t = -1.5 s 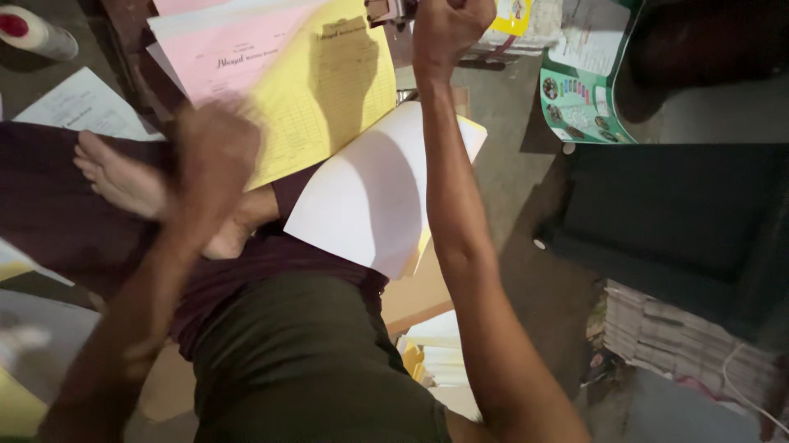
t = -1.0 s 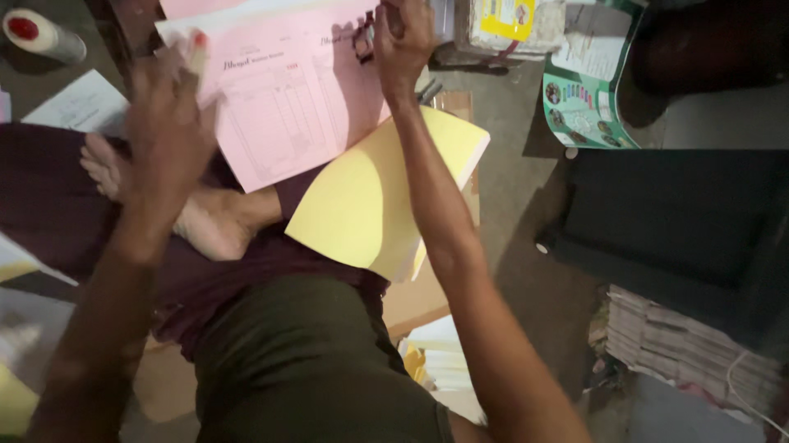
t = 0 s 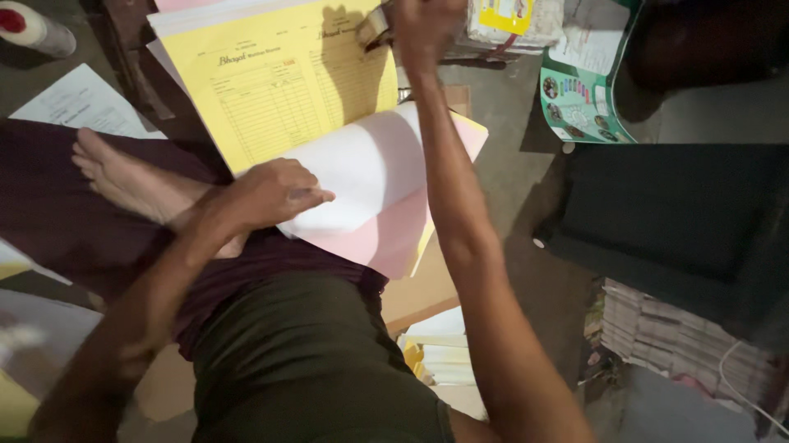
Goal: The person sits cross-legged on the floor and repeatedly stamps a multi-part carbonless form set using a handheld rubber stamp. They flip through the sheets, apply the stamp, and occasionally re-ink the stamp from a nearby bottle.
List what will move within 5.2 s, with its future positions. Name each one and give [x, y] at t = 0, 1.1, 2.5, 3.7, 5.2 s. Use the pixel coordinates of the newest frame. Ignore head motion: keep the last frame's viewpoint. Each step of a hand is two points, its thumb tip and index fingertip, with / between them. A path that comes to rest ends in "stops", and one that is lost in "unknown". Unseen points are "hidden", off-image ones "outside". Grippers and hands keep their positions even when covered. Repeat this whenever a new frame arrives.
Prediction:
metal hand numbering stamp: [383, 25] [381, 6] [370, 31] [379, 24] [375, 38]
left hand: [315, 193]/[310, 185] [257, 131]/[252, 139] [307, 189]/[298, 180] [313, 197]/[308, 186] [326, 201]/[327, 189]
right hand: outside/[425, 9] outside/[429, 7] outside/[423, 8] outside outside

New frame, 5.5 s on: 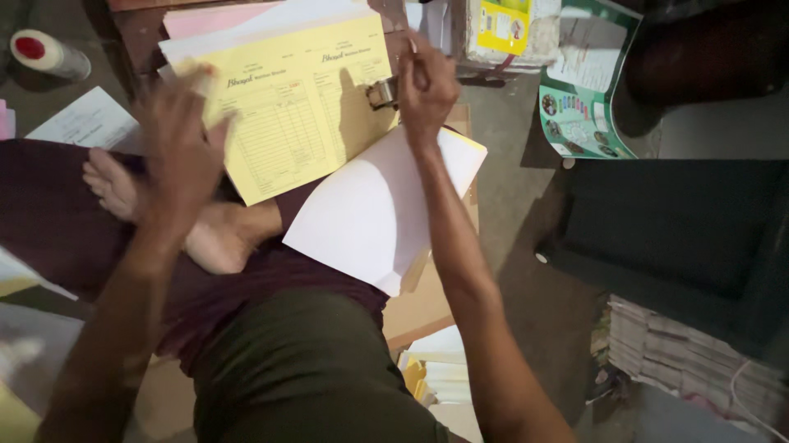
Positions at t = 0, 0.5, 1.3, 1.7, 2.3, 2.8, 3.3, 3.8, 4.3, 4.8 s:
metal hand numbering stamp: [390, 91] [379, 52] [379, 50] [387, 42] [393, 34] [394, 19] [377, 32] [376, 51] [380, 55] [369, 55]
left hand: [243, 127]/[227, 107] [300, 190]/[302, 177] [264, 147]/[252, 126] [313, 209]/[312, 203] [313, 206]/[310, 196] [279, 163]/[275, 150] [237, 124]/[232, 127] [226, 115]/[204, 85] [253, 133]/[238, 112] [292, 181]/[290, 169]
right hand: [409, 43]/[415, 24] [395, 6]/outside [393, 14]/[396, 14] outside/[429, 16] outside/[441, 8] outside/[430, 9] outside/[415, 9] [394, 4]/[402, 13] [392, 13]/[397, 10] [392, 5]/[402, 15]

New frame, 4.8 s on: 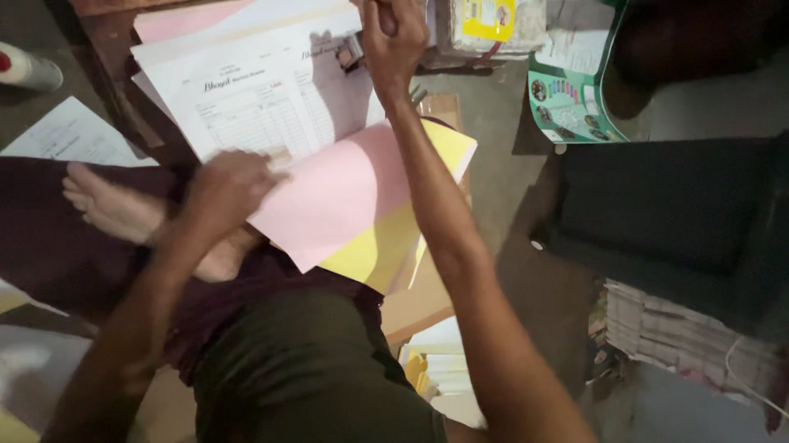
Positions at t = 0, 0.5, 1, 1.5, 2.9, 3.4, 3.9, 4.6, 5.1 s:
metal hand numbering stamp: [356, 50] [371, 26] [381, 12] [367, 22] [372, 32] [376, 12] [367, 31] [380, 10] [366, 24]
left hand: [281, 180]/[279, 168] [300, 197]/[295, 189] [272, 167]/[271, 155] [219, 110]/[216, 103] [301, 196]/[295, 186] [273, 156]/[269, 145] [227, 110]/[214, 99] [263, 154]/[253, 135] [220, 106]/[205, 88]
right hand: outside/[389, 10] outside/[421, 2] outside/[421, 10] outside/[406, 8] outside/[421, 6] outside/[421, 9] outside/[404, 1] outside/[426, 4] outside/[406, 2]

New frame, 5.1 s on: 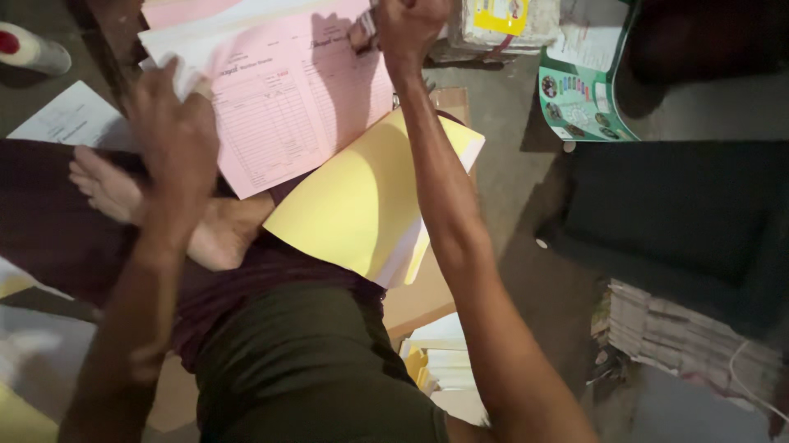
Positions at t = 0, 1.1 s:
metal hand numbering stamp: [369, 28] [410, 10]
left hand: [225, 111]/[210, 93] [267, 152]/[262, 142]
right hand: outside/[408, 6] outside

